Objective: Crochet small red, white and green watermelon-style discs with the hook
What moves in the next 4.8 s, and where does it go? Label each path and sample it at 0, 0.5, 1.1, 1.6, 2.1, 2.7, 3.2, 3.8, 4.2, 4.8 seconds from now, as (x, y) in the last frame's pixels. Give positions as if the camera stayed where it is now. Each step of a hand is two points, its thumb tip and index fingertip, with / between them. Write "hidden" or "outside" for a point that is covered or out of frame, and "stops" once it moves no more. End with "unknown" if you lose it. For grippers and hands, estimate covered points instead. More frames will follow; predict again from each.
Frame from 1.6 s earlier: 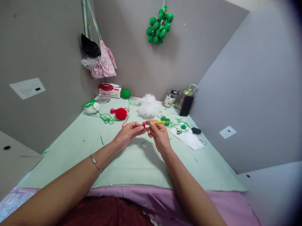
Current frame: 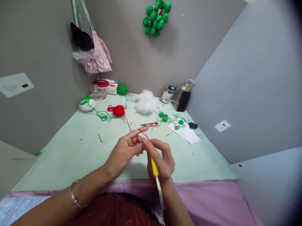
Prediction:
yellow-handled crochet hook: (155, 168) (174, 150) (176, 147) (181, 146) (171, 167) (158, 176) (181, 158) (185, 159) (188, 157) (186, 154)
small red crochet piece: (144, 144) (150, 145) (150, 145) (148, 144) (152, 148) (150, 146) (153, 147) (152, 145) stops
left hand: (150, 142)/(149, 129) (152, 144)/(152, 130) (153, 144)/(152, 129) (152, 143)/(154, 132) (155, 145)/(155, 135) (153, 145)/(152, 131) (156, 147)/(157, 138) (153, 142)/(154, 135) stops
right hand: (149, 149)/(145, 142) (157, 142)/(152, 141) (162, 142)/(156, 143) (167, 141)/(162, 142) (156, 149)/(153, 143) (152, 155)/(146, 149) (163, 147)/(157, 146) (168, 150)/(163, 148) (170, 149)/(164, 148) (171, 148)/(166, 148)

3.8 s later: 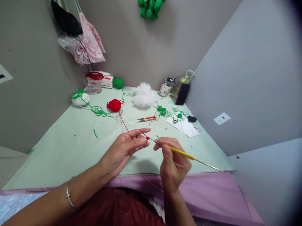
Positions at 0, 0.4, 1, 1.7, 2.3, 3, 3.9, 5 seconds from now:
yellow-handled crochet hook: (183, 154) (185, 151) (184, 148) (242, 167) (173, 164) (171, 165) (177, 150) (177, 148)
small red crochet piece: (148, 139) (148, 139) (147, 140) (208, 162) (153, 142) (151, 143) stops
left hand: (148, 137)/(150, 129) (149, 138)/(150, 131) (148, 138)/(150, 131) (219, 173)/(213, 143) (157, 141)/(154, 127) (152, 141)/(152, 130) (151, 140)/(152, 131) (151, 139)/(152, 134)
right hand: (165, 144)/(159, 142) (167, 143)/(161, 143) (168, 142)/(163, 143) (223, 158)/(216, 156) (156, 147)/(152, 141) (153, 145)/(150, 140) (160, 142)/(154, 141) (160, 141)/(155, 139)

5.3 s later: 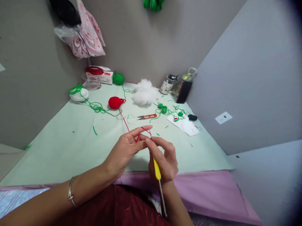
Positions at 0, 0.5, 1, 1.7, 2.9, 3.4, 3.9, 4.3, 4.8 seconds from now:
yellow-handled crochet hook: (157, 171) (173, 160) (164, 171) (159, 164) (168, 154) (186, 178) (185, 160) (184, 148) (186, 146)
small red crochet piece: (150, 139) (152, 140) (147, 140) (147, 137) (148, 140) (167, 146) (155, 139) stops
left hand: (153, 138)/(153, 126) (155, 139)/(155, 128) (150, 138)/(149, 124) (151, 136)/(151, 127) (151, 138)/(149, 124) (172, 144)/(168, 128) (156, 137)/(156, 130) (155, 140)/(153, 124) (155, 138)/(153, 127)
right hand: (153, 146)/(147, 142) (156, 141)/(153, 137) (152, 149)/(144, 145) (150, 145)/(145, 139) (152, 141)/(147, 137) (169, 149)/(169, 145) (166, 144)/(162, 141) (164, 141)/(158, 140) (168, 141)/(163, 140)

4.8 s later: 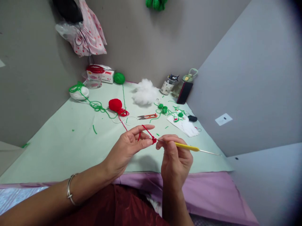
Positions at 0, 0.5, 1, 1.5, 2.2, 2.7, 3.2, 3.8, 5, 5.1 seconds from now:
yellow-handled crochet hook: (187, 147) (188, 167) (188, 166) (187, 165) (183, 162) (187, 154) (186, 164) (184, 151) (181, 142) (176, 157)
small red crochet piece: (154, 141) (152, 138) (152, 140) (153, 138) (152, 141) (151, 141) (151, 140) (152, 137) (146, 140) (146, 140)
left hand: (156, 138)/(154, 127) (154, 137)/(152, 125) (154, 137)/(150, 121) (154, 139)/(153, 133) (155, 137)/(152, 126) (152, 137)/(148, 123) (153, 137)/(149, 120) (154, 136)/(150, 120) (146, 135)/(148, 125) (147, 136)/(147, 123)
right hand: (169, 141)/(164, 141) (169, 149)/(163, 145) (169, 151)/(162, 147) (169, 148)/(163, 144) (163, 146)/(158, 144) (169, 145)/(163, 143) (164, 148)/(159, 144) (165, 141)/(159, 139) (164, 139)/(156, 138) (154, 145)/(148, 141)

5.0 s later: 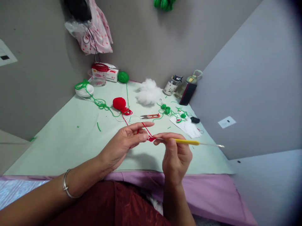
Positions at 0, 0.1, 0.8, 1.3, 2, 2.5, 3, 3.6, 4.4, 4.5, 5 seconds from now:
yellow-handled crochet hook: (186, 142) (181, 156) (179, 152) (188, 148) (170, 161) (178, 145) (172, 148) (171, 144) (169, 147) (168, 146) (166, 148)
small red crochet piece: (151, 139) (151, 138) (154, 139) (152, 137) (151, 142) (154, 141) (154, 138) (154, 139) (149, 141) (149, 142) (150, 151)
left hand: (152, 134)/(153, 124) (153, 135)/(152, 122) (155, 136)/(155, 126) (153, 134)/(154, 127) (156, 137)/(157, 131) (155, 139)/(154, 124) (155, 137)/(157, 126) (152, 138)/(155, 125) (151, 138)/(156, 128) (150, 139)/(155, 129) (146, 152)/(157, 139)
right hand: (170, 138)/(162, 137) (159, 144)/(154, 139) (158, 141)/(153, 137) (172, 139)/(166, 139) (158, 143)/(153, 138) (159, 137)/(156, 136) (155, 139)/(158, 138) (156, 138)/(159, 138) (151, 140)/(153, 140) (151, 141)/(154, 141) (152, 151)/(155, 149)

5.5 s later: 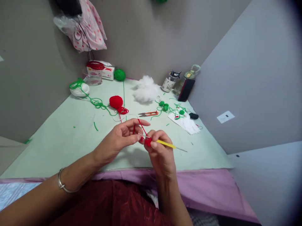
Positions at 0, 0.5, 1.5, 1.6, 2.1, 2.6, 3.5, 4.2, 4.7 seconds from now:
yellow-handled crochet hook: (165, 144) (170, 146) (166, 141) (166, 141) (166, 142) (168, 142) (164, 150) (172, 145) (177, 141)
small red crochet piece: (148, 143) (149, 136) (149, 140) (149, 141) (151, 142) (150, 134) stops
left hand: (144, 136)/(149, 125) (146, 131)/(152, 122) (149, 137)/(155, 130) (149, 136)/(155, 127) (147, 136)/(155, 128) (148, 133)/(150, 118) (146, 130)/(142, 110) (149, 133)/(144, 112) (149, 132)/(149, 120)
right hand: (150, 142)/(154, 144) (152, 137)/(156, 138) (152, 137)/(156, 139) (152, 136)/(156, 138) (154, 139)/(158, 141) (152, 132)/(157, 135) (152, 137)/(152, 133) (153, 136)/(149, 131) (160, 133)/(156, 134)

